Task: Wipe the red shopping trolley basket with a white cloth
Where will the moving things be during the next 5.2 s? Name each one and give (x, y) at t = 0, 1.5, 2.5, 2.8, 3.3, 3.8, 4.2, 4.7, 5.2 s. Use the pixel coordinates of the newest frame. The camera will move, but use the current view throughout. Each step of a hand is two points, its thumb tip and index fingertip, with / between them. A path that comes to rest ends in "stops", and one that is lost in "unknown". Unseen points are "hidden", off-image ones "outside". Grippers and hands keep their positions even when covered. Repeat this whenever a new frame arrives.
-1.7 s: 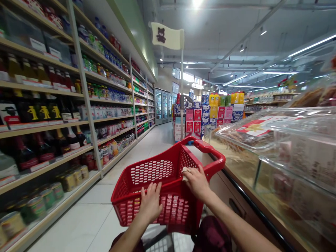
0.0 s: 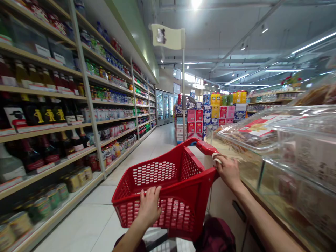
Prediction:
red shopping trolley: (167, 186) (169, 188) (168, 186) (168, 186) (168, 188) (168, 188) (168, 190) (169, 191) (169, 193)
white cloth: (216, 160) (221, 159) (221, 174) (207, 194) (213, 187) (219, 174) (208, 180) (185, 187) (159, 217)
left hand: (157, 208)/(159, 188) (158, 209)/(162, 187) (181, 199)/(186, 186) (160, 206)/(164, 185) (160, 209)/(165, 186) (161, 209)/(165, 186) (161, 211)/(166, 187) (152, 212)/(154, 190) (165, 217)/(170, 215)
right hand: (215, 163)/(211, 160) (220, 169)/(214, 163) (224, 181)/(221, 170) (212, 199)/(203, 190) (217, 194)/(210, 184) (221, 185)/(215, 176) (210, 189)/(203, 179) (188, 201)/(181, 196) (162, 216)/(156, 206)

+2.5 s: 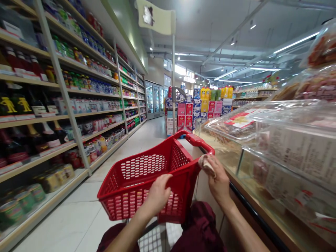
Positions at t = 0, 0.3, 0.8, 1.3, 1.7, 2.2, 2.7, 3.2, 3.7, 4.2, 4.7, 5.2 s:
red shopping trolley: (155, 178) (155, 178) (156, 179) (156, 180) (155, 182) (156, 182) (156, 184) (156, 184) (157, 184) (156, 185) (155, 183) (155, 182)
white cloth: (205, 163) (192, 181) (198, 175) (204, 163) (193, 169) (171, 177) (145, 207) (103, 199) (114, 194) (142, 206) (155, 186) (174, 191)
left hand: (167, 189)/(173, 176) (147, 197)/(152, 177) (147, 199)/(153, 178) (148, 200)/(153, 178) (148, 201)/(153, 179) (139, 203)/(141, 183) (151, 207)/(157, 204) (92, 226)/(99, 217) (95, 225)/(100, 207) (111, 209)/(116, 192) (128, 207)/(131, 187) (131, 208)/(135, 186)
right hand: (208, 169)/(205, 159) (196, 185)/(189, 178) (201, 181)/(195, 172) (205, 173)/(199, 165) (195, 177)/(189, 169) (174, 190)/(167, 185) (148, 206)/(142, 197) (107, 210)/(97, 204) (113, 215)/(108, 209) (140, 214)/(135, 211) (160, 203)/(151, 195) (177, 199)/(169, 193)

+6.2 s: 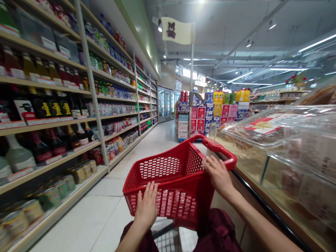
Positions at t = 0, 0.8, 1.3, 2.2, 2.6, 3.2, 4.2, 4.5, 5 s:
white cloth: (206, 162) (187, 172) (188, 171) (185, 172) (180, 175) (194, 169) (179, 175) (181, 175) (194, 168)
right hand: (211, 169)/(203, 163) (194, 178)/(186, 172) (194, 177)/(186, 170) (191, 177)/(184, 170) (185, 179)/(179, 173) (196, 174)/(190, 168) (182, 182)/(176, 174) (184, 181)/(177, 173) (195, 175)/(189, 167)

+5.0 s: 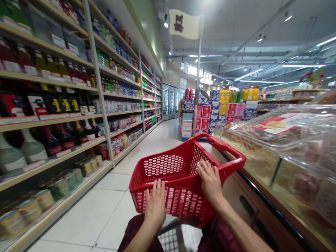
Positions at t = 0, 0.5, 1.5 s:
white cloth: (199, 167) (218, 161) (200, 160)
right hand: (200, 174)/(194, 166) (221, 170)/(215, 161) (204, 168)/(197, 162)

